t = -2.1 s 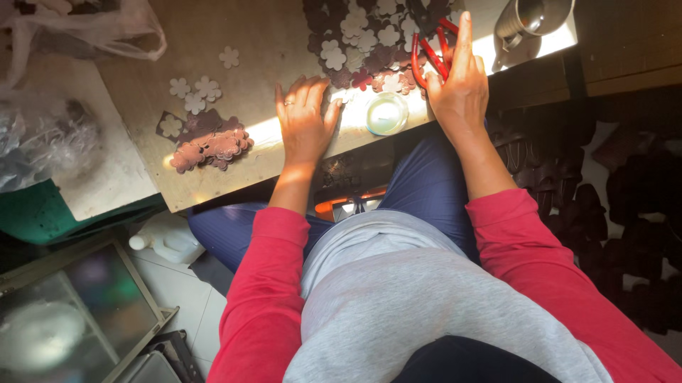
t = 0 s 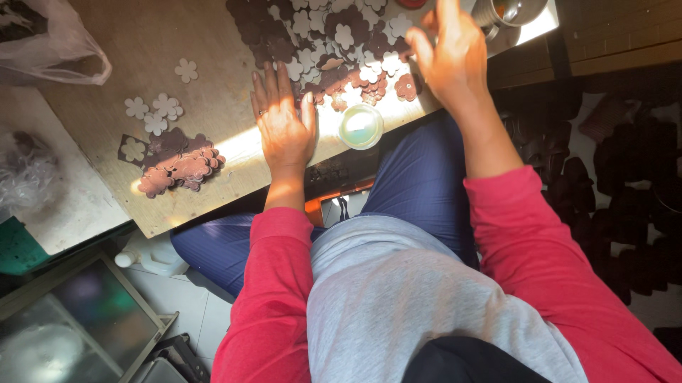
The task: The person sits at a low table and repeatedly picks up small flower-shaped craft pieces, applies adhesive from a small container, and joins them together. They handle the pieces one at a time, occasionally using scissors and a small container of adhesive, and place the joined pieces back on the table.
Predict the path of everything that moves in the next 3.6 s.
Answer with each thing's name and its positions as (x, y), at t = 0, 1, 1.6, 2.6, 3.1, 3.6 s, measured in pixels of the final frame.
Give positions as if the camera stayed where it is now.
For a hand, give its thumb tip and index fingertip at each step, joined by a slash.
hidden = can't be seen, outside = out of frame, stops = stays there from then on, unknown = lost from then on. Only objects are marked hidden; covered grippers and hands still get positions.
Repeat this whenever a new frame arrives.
red-handled scissors: (413, 3) outside hidden (375, 50) stops
bunch of brown and white flower cutouts: (330, 43) (330, 43) (330, 43) (274, 84) hidden hidden
left hand: (311, 86)/(277, 46) (322, 76)/(274, 31) (323, 110)/(281, 70) (277, 141)/(226, 104) (251, 159)/(194, 123) (236, 174)/(218, 137)
right hand: (404, 51)/outside (410, 13)/outside (421, 47)/(426, 42) (252, 83)/(275, 56) unknown

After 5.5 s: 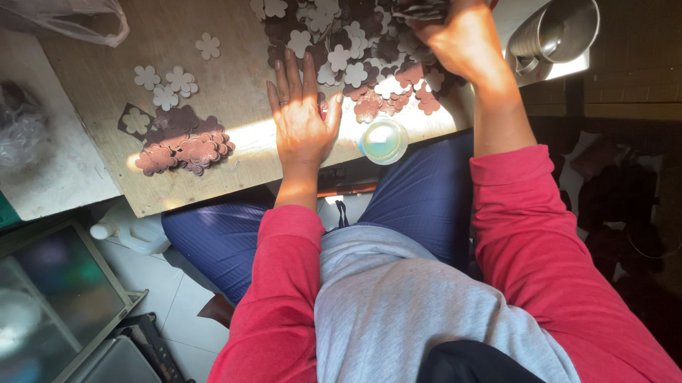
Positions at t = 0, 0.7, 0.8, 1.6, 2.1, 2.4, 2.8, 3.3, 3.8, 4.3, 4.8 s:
white and brown flower cutout: hidden hidden hidden (380, 114) (405, 104) (468, 58) (394, 102) (376, 72) (327, 44) (192, 81) hidden
white flower cutout: hidden hidden hidden hidden hidden hidden hidden (477, 43) (493, 10) outside outside
left hand: (347, 86)/(306, 35) (358, 132)/(306, 69) (351, 136)/(304, 77) (349, 153)/(299, 103) (364, 136)/(335, 88) (398, 103)/(375, 55) (450, 94)/(445, 71) (405, 51)/outside (333, 26)/outside (136, 113)/(107, 93) (24, 44)/outside

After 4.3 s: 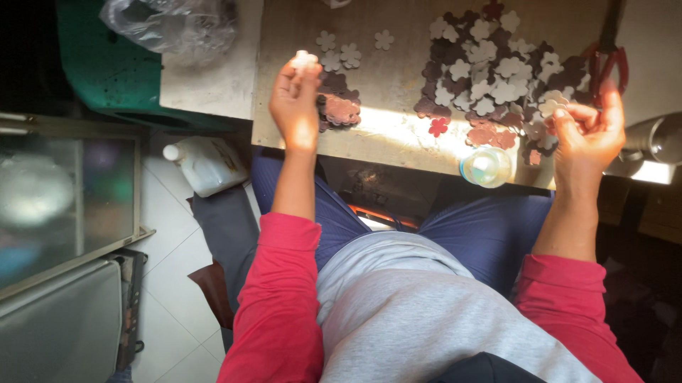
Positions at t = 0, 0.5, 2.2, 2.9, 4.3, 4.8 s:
white and brown flower cutout: (305, 62) hidden (193, 30) stops
white flower cutout: (553, 104) (564, 87) hidden hidden hidden hidden
bunch of brown and white flower cutouts: (496, 72) (496, 72) (480, 53) (457, 91) hidden hidden
left hand: (313, 45)/(303, 30) outside (420, 56)/outside (385, 93)/(376, 45) (380, 111)/(382, 76) (380, 107)/(375, 97)
right hand: (560, 108)/(609, 75) (581, 73)/(638, 35) (389, 53)/outside (458, 109)/(493, 49) unknown

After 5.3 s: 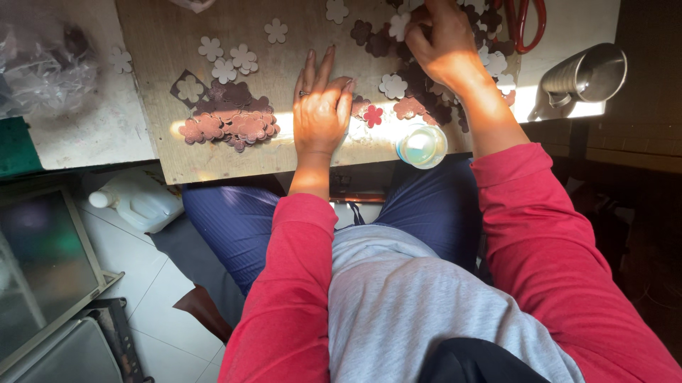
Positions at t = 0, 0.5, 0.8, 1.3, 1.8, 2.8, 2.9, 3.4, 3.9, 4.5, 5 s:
small clear adhesive container: (423, 146) (423, 146) (423, 146) (423, 146) (423, 146) (423, 146) (423, 146) (423, 146) (423, 146) (426, 81) (462, 69)
pinkish-brown flower cutout: (350, 87) (376, 44) (388, 18) (399, 22) hidden hidden hidden hidden hidden hidden hidden
white flower cutout: (401, 26) (416, 34) (411, 24) (387, 36) (302, 39) hidden hidden hidden hidden hidden hidden
brown flower cutout: hidden hidden hidden hidden hidden outside (373, 1) (361, 16) (364, 42) (386, 55) (347, 35)
left hand: (361, 69)/(357, 68) (380, 18)/outside outside (395, 41)/(401, 32) (308, 22)/(283, 1) outside outside outside (360, 14)/(360, 23) (389, 35)/(386, 16) (432, 68)/(451, 37)
right hand: (395, 6)/outside (410, 5)/outside outside outside (341, 52)/outside outside outside (359, 31)/outside unknown

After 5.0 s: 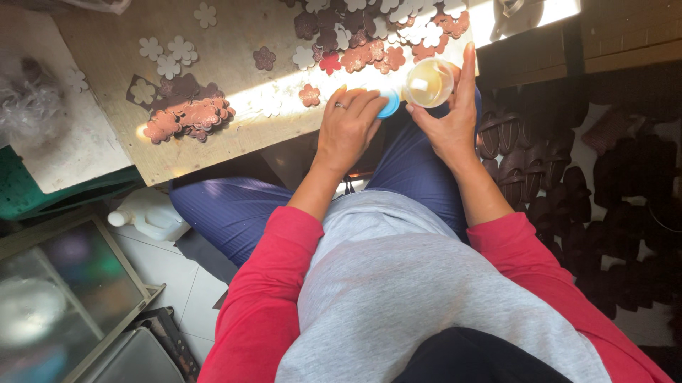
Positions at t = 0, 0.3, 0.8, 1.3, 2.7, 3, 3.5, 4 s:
small clear adhesive container: (429, 83) (374, 88) (359, 94) (352, 95) (348, 94) (348, 93) (346, 92) (350, 87)
round blue lid: (387, 103) (337, 109) (357, 91) (351, 94) (349, 91) (350, 90) (349, 89) (353, 85)
left hand: (387, 106)/(395, 78) (335, 81)/(322, 63) (363, 50)/(360, 41) (357, 52)/(349, 27) (380, 89)/(349, 18) (381, 88)/(349, 14) (375, 92)/(339, 20) (376, 85)/(340, 14)
right hand: (400, 97)/(479, 28) (357, 106)/(407, 19) (379, 78)/(398, 25) (355, 75)/(369, 33) (368, 73)/(358, 54) (360, 71)/(353, 67) (372, 102)/(359, 89) (343, 60)/(347, 43)

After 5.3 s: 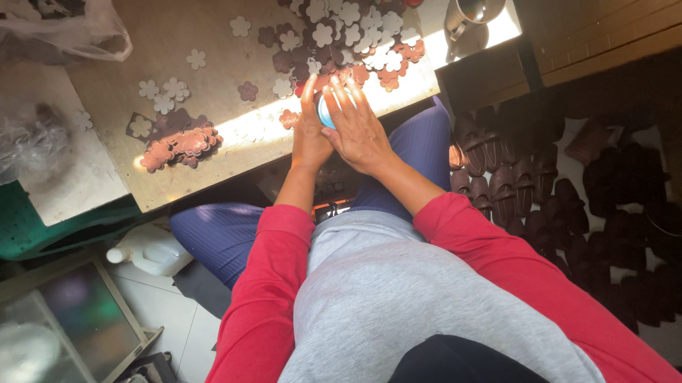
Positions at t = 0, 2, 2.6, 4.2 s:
steel mug: (474, 10) (474, 10) outside outside
left hand: (360, 101)/(312, 37) (331, 112)/(311, 61) (317, 104)/(294, 47) (325, 109)/(295, 60)
right hand: (303, 119)/(305, 58) outside outside unknown

